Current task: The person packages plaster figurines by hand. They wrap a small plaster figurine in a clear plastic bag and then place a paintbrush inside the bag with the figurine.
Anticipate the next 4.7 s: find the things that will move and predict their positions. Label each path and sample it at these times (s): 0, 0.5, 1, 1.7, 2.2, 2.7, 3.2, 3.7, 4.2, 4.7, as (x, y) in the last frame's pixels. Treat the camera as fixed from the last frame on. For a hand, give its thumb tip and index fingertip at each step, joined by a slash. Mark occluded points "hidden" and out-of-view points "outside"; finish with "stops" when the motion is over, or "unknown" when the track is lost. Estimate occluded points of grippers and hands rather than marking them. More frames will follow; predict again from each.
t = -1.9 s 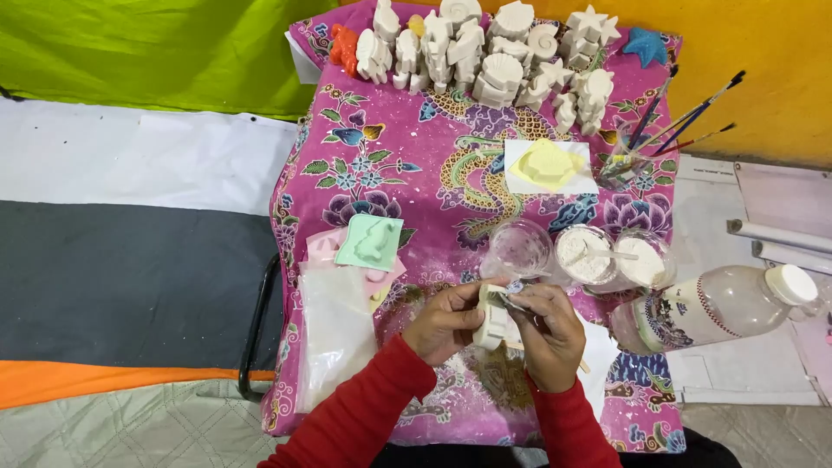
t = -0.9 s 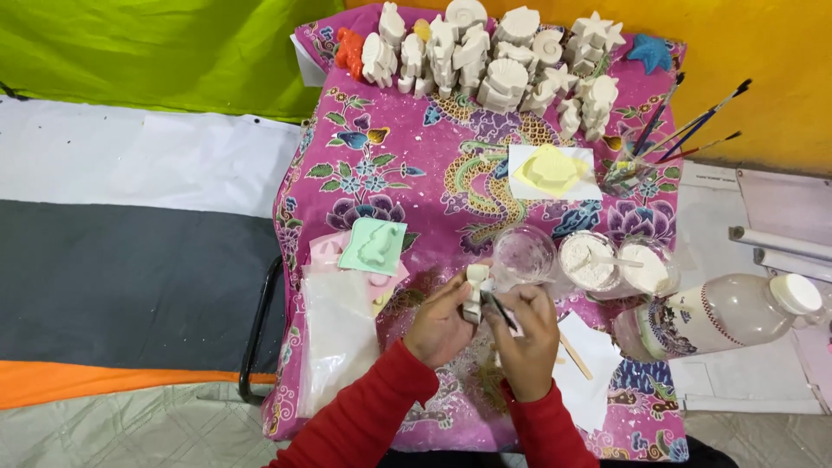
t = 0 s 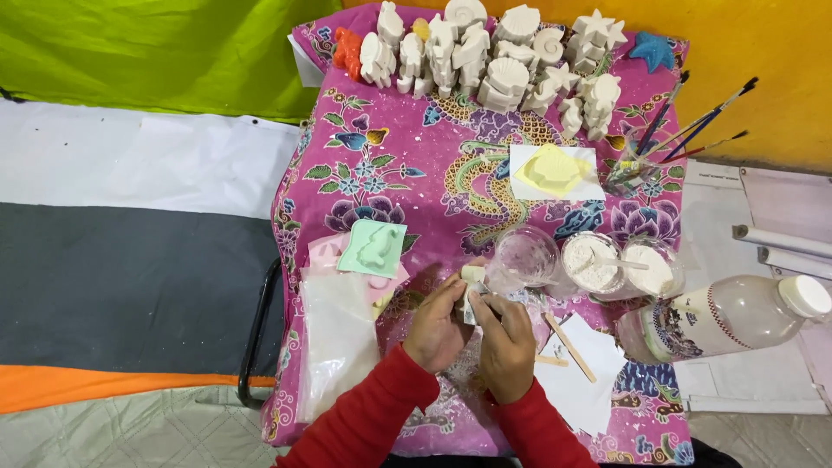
small white plaster figurine: (471, 292) (468, 293) (459, 286) (456, 285) (452, 285) (450, 283) (460, 284) (455, 282) (461, 290) (467, 291)
folded piece of sandpaper: (477, 304) (473, 292) (472, 290) (469, 274) (465, 293) (459, 303) (456, 296) (453, 309) (465, 277) (486, 290)
left hand: (462, 285)/(484, 260) (463, 282)/(485, 263) (451, 281)/(468, 250) (450, 277)/(465, 246) (444, 275)/(468, 250) (440, 271)/(465, 247) (447, 280)/(463, 266) (443, 274)/(465, 251) (455, 279)/(474, 262) (459, 280)/(478, 257)
right hand: (480, 312)/(473, 293) (476, 297)/(473, 281) (477, 313)/(469, 281) (486, 277)/(467, 260) (481, 304)/(472, 279) (472, 318)/(461, 289) (463, 310)/(456, 286) (461, 322)/(453, 296) (474, 288)/(467, 264) (496, 299)/(487, 280)

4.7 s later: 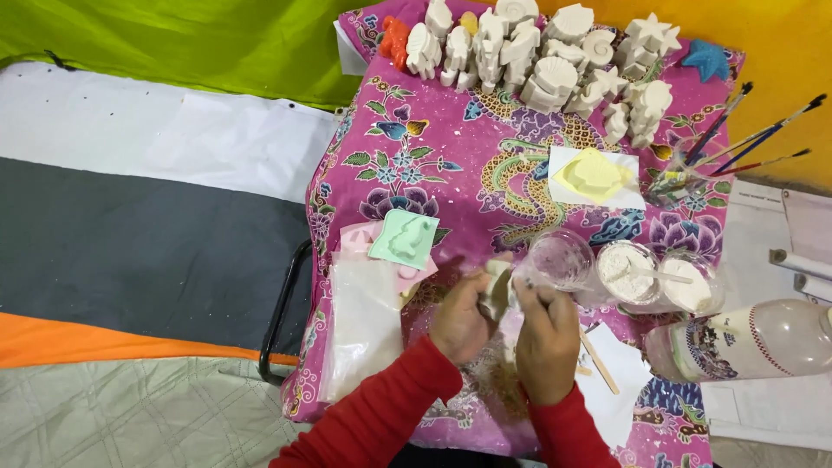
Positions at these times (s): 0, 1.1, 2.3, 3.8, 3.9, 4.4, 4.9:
folded piece of sandpaper: (516, 289) (509, 266) (490, 304) (501, 295) (512, 295) (513, 283) (517, 286)
left hand: (487, 277)/(509, 255) (498, 286)/(508, 256) (478, 275)/(500, 247) (480, 275)/(489, 239) (487, 274)/(490, 240) (500, 288)/(506, 253) (503, 291)/(510, 256)
right hand: (525, 299)/(519, 279) (533, 272)/(512, 251) (500, 314)/(494, 289) (510, 302)/(501, 283) (522, 295)/(516, 274) (519, 295)/(508, 273) (526, 301)/(518, 274)

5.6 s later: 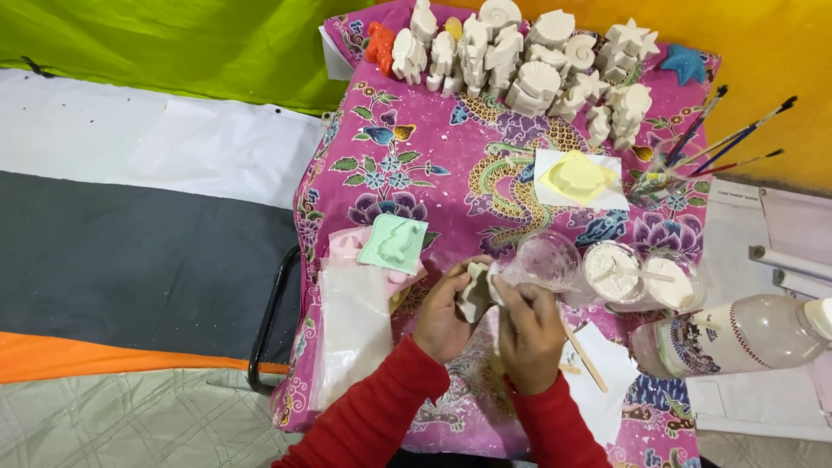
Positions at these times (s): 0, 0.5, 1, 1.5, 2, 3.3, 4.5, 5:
small white plaster figurine: (473, 291) (462, 283) (466, 283) (465, 283) (457, 281) (465, 293) (462, 287) (456, 284)
folded piece of sandpaper: (495, 285) (472, 316) (462, 302) (466, 301) (461, 313) (465, 282) (460, 300) (463, 295)
left hand: (467, 276)/(488, 258) (450, 268)/(472, 249) (456, 273)/(475, 253) (449, 265)/(472, 254) (443, 261)/(464, 250) (454, 271)/(476, 260) (449, 270)/(470, 257) (444, 265)/(464, 255)
right hand: (505, 295)/(498, 279) (480, 325)/(471, 308) (470, 315)/(461, 292) (471, 306)/(466, 291) (468, 323)/(463, 301) (464, 294)/(463, 276) (463, 316)/(459, 294) (472, 317)/(460, 291)

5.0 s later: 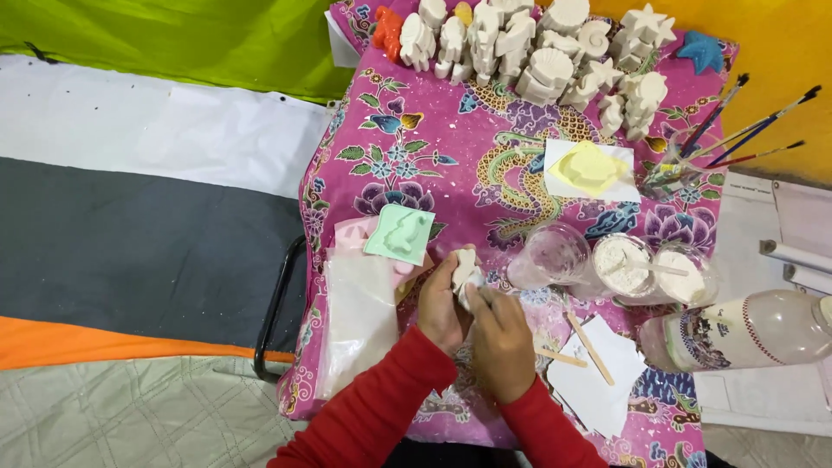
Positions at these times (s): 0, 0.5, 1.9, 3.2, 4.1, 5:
small white plaster figurine: (463, 277) (469, 280) (468, 278) (479, 293) (485, 294) (476, 288)
folded piece of sandpaper: (471, 289) (484, 282) (478, 306) (500, 291) stops
left hand: (451, 258)/(472, 248) (458, 260)/(482, 251) (460, 258)/(477, 247) (481, 267)/(502, 262) (479, 267)/(501, 264) (476, 271)/(478, 266)
right hand: (479, 310)/(468, 284) (487, 290)/(483, 275) (473, 314)/(473, 302) (502, 311)/(488, 291) (505, 315)/(489, 289) (503, 300)/(499, 264)

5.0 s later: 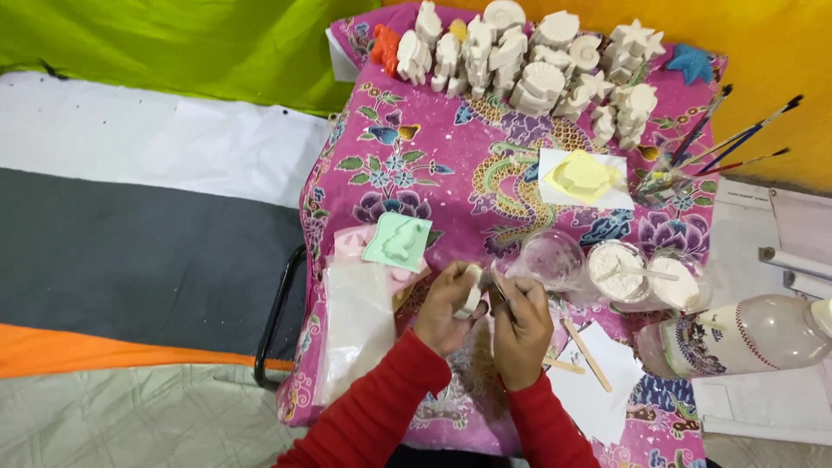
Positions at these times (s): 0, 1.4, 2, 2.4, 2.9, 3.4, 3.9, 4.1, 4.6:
folded piece of sandpaper: (501, 294) (462, 326) (465, 287) (468, 323) (460, 331) (458, 330) (461, 311) (486, 313) (476, 295)
left hand: (472, 277)/(475, 272) (449, 261)/(467, 263) (449, 262)/(470, 265) (450, 264)/(473, 262) (451, 266)/(472, 265) (451, 268)/(471, 267) (457, 272)/(480, 271) (460, 271)/(482, 272) (450, 270)/(468, 269)
right hand: (501, 304)/(495, 269) (477, 341)/(462, 315) (474, 303)/(466, 280) (486, 331)/(468, 312) (478, 343)/(461, 321) (470, 344)/(455, 319) (470, 331)/(456, 307) (490, 331)/(477, 308) (475, 311)/(465, 289)

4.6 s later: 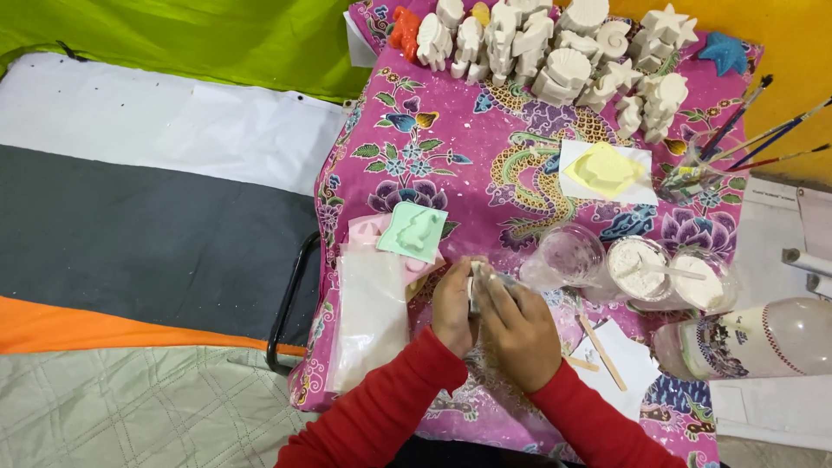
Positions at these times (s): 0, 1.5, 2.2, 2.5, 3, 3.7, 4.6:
small white plaster figurine: (474, 289) (481, 294) (481, 293) (484, 294) (485, 297) (478, 287) (490, 295)
folded piece of sandpaper: (489, 287) (494, 279) (493, 278) (502, 275) (503, 291) (501, 306) (519, 308)
left hand: (463, 262)/(481, 261) (475, 265)/(496, 263) (475, 256)/(488, 267) (477, 261)/(483, 265) (498, 267)/(490, 266) (475, 262)/(478, 260) (487, 267)/(508, 268)
right hand: (487, 304)/(478, 281) (499, 280)/(491, 269) (500, 278)/(489, 265) (519, 279)/(495, 262) (515, 299)/(504, 265) (511, 321)/(501, 304) (542, 321)/(508, 306)

